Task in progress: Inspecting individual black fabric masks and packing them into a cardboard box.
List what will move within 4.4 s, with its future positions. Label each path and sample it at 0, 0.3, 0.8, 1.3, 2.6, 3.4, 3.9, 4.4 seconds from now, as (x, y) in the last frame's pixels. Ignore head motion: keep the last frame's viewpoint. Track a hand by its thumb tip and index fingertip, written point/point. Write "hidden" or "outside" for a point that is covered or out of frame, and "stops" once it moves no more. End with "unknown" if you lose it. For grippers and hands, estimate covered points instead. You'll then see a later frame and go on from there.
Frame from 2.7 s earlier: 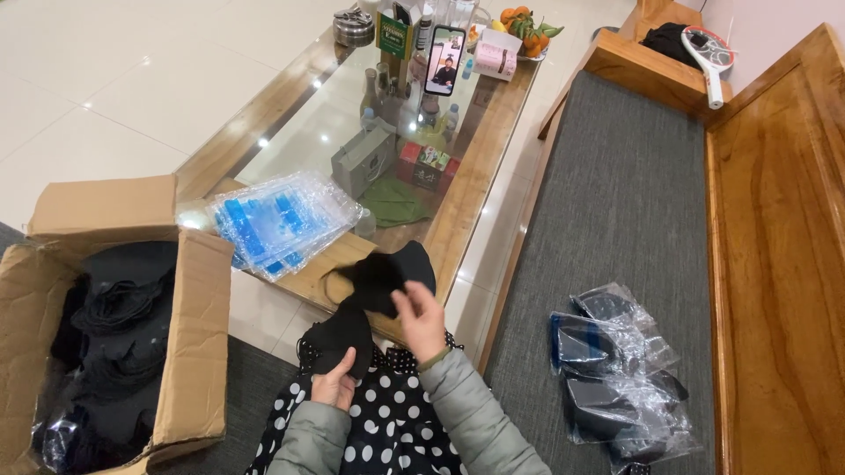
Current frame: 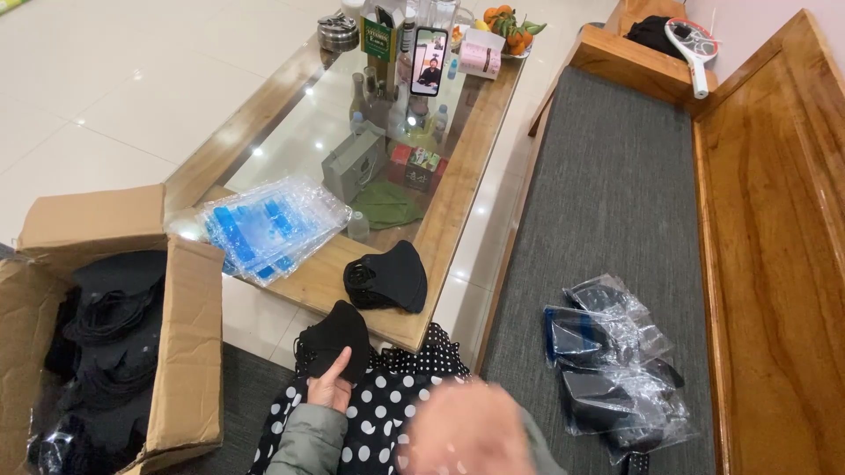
black fabric mask: hidden hidden hidden (338, 338) (389, 270) stops
left hand: (351, 353)/(331, 360) (354, 354)/(344, 349) (356, 358)/(346, 338) stops
right hand: (405, 394)/(388, 420) (358, 320)/(356, 295) (353, 325)/(348, 318) (359, 346)/(358, 337) (411, 280)/(414, 259) (363, 306)/(360, 291) (354, 334)/(355, 325) (362, 329)/(353, 323)

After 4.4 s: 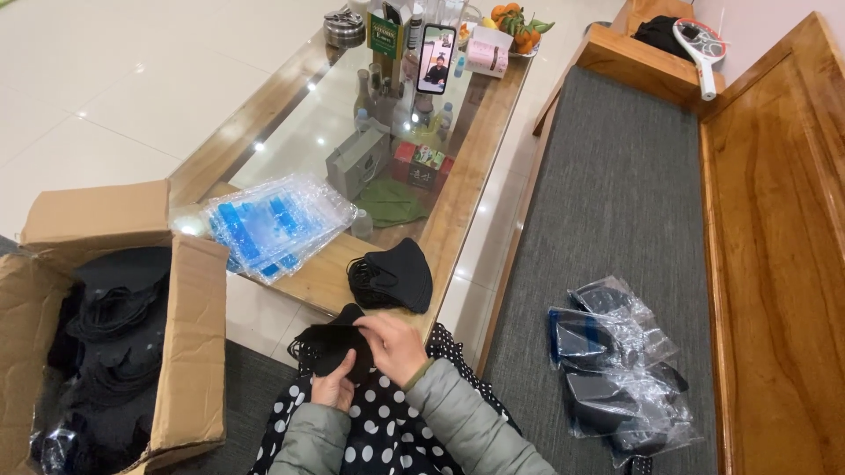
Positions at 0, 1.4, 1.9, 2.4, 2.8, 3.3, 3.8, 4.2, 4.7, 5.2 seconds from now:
black fabric mask: (335, 339) (398, 276) (398, 276) (398, 276) (398, 276) (398, 276) (398, 276) hidden hidden hidden
black fabric mask: hidden hidden hidden hidden hidden (338, 351) (341, 340) (366, 276) (394, 271) (393, 273)

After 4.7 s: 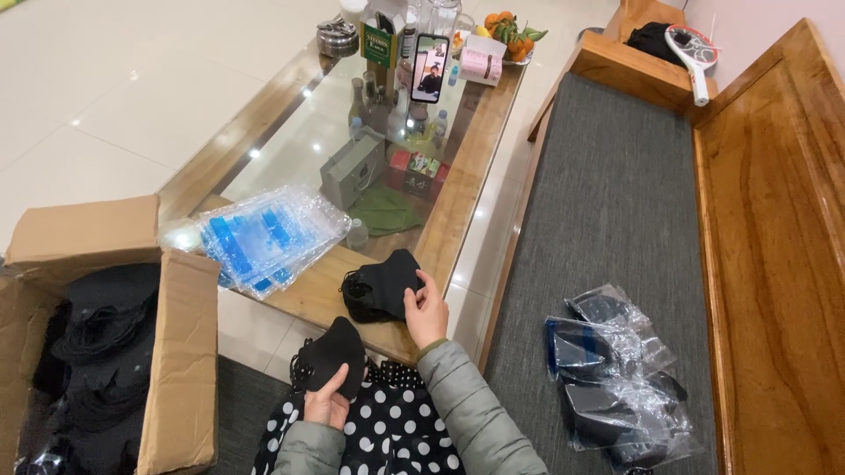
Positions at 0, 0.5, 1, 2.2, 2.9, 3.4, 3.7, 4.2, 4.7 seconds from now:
black fabric mask: hidden hidden hidden (331, 351) (383, 282) (385, 293) stops
left hand: (347, 368)/(340, 351) (348, 367)/(347, 350) (348, 361)/(356, 358) (350, 366)/(347, 356) (345, 364)/(346, 354) (350, 362)/(352, 362) (355, 360)/(368, 362) (353, 362)/(337, 347) (350, 359)/(342, 348)
right hand: (410, 290)/(416, 272) (408, 290)/(411, 274) (402, 291)/(405, 273) (356, 358)/(356, 349) (406, 290)/(413, 273) (389, 292)/(397, 262) (389, 299)/(396, 270) (383, 311)/(402, 273) (357, 352)/(357, 345)

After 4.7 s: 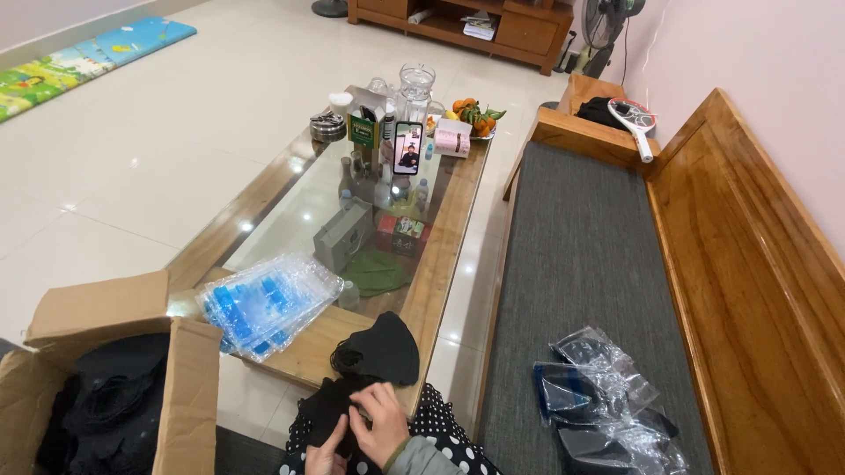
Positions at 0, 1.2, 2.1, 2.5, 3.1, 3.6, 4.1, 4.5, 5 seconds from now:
small bunch of black masks: (330, 409) (323, 410) (319, 410) (321, 412) (319, 410) (323, 413) (377, 345) hidden hidden
black fabric mask: (337, 402) (355, 352) (375, 344) (378, 345) (378, 345) (378, 345) hidden hidden hidden
left hand: (345, 417)/(337, 408) (335, 420)/(349, 415) (331, 420)/(342, 416) (335, 422)/(343, 420) (333, 421)/(342, 417) (338, 422)/(342, 423) (336, 420)/(338, 404) (337, 418)/(339, 406) (358, 370)/(347, 327)
right hand: (351, 407)/(351, 400) (384, 353)/(385, 345) (394, 360)/(402, 336) (394, 361)/(392, 340) (395, 358)/(394, 338) (345, 419)/(348, 410) (393, 355)/(397, 345) (383, 361)/(417, 326) (379, 375)/(399, 348)

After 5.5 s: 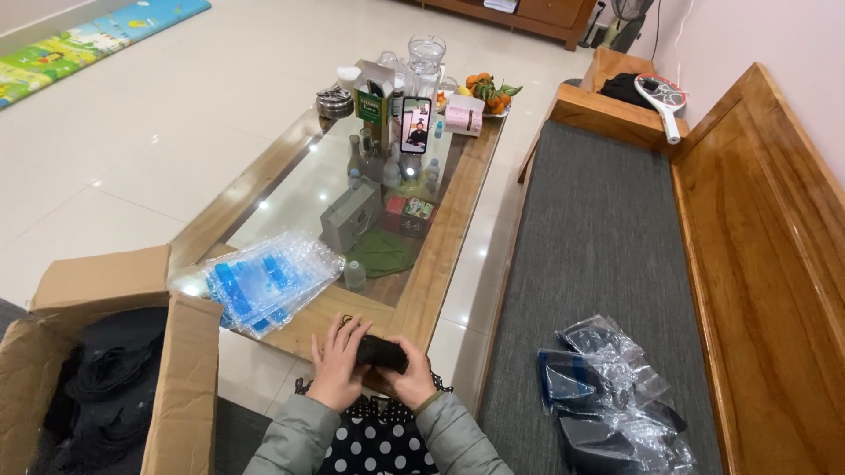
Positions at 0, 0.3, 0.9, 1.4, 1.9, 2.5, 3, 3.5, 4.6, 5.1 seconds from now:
thick stack of black masks: (376, 352) (381, 349) (382, 351) (381, 348) (381, 350) (379, 346) (361, 352) (363, 357) (377, 336) (412, 331)
clear plastic bag with blue print: hidden hidden hidden hidden hidden hidden hidden hidden (270, 277) (341, 331)
left hand: (358, 369)/(372, 323) (366, 367)/(374, 321) (365, 367)/(374, 328) (364, 367)/(378, 328) (366, 366)/(377, 325) (356, 364)/(379, 320) (351, 358)/(348, 335) (334, 357)/(364, 339) (268, 306)/(267, 303) (340, 361)/(333, 342)
right hand: (377, 366)/(381, 342) (386, 362)/(385, 336) (388, 366)/(389, 333) (387, 361)/(387, 336) (384, 363)/(389, 332) (382, 359)/(384, 333) (366, 358)/(369, 341) (367, 361)/(375, 339) (382, 338)/(386, 328) (420, 323)/(416, 328)

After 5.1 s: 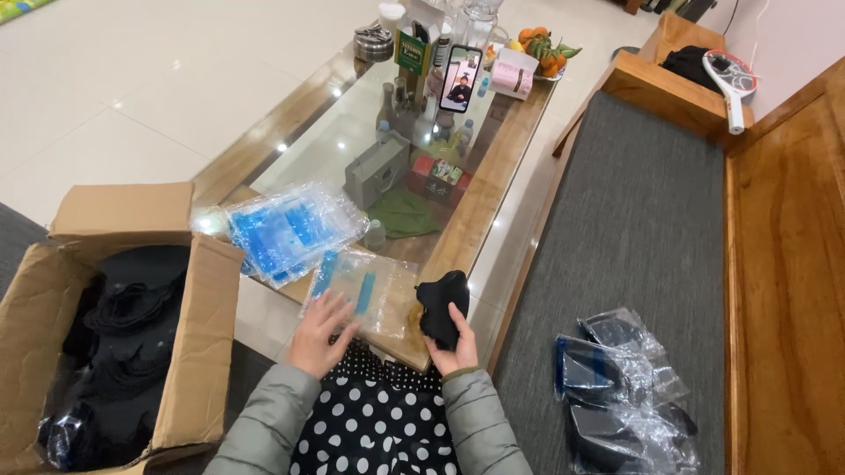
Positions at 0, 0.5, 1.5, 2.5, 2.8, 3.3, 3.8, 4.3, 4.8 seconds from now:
thick stack of black masks: (442, 307) (404, 315) (393, 329) (393, 322) (385, 309) (395, 334) (348, 322) (417, 320) (454, 310)
clear plastic bag with blue print: (362, 293) (347, 289) (379, 291) (363, 303) (373, 302) (390, 333) (356, 324) (418, 313) (455, 308)
left hand: (358, 323)/(353, 303) (371, 302)/(368, 302) (375, 309)/(331, 280) (380, 317)/(369, 309) (388, 319)/(382, 313) (345, 333)/(360, 308) (339, 327)/(357, 313) (362, 345)/(353, 321) (357, 353)/(359, 344)
right hand: (447, 298)/(440, 301) (397, 311)/(408, 304) (390, 311)/(397, 312) (394, 327)/(403, 300) (395, 320)/(408, 301) (418, 332)/(410, 307) (401, 340)/(443, 293) (417, 332)/(430, 304) (464, 321)/(477, 305)

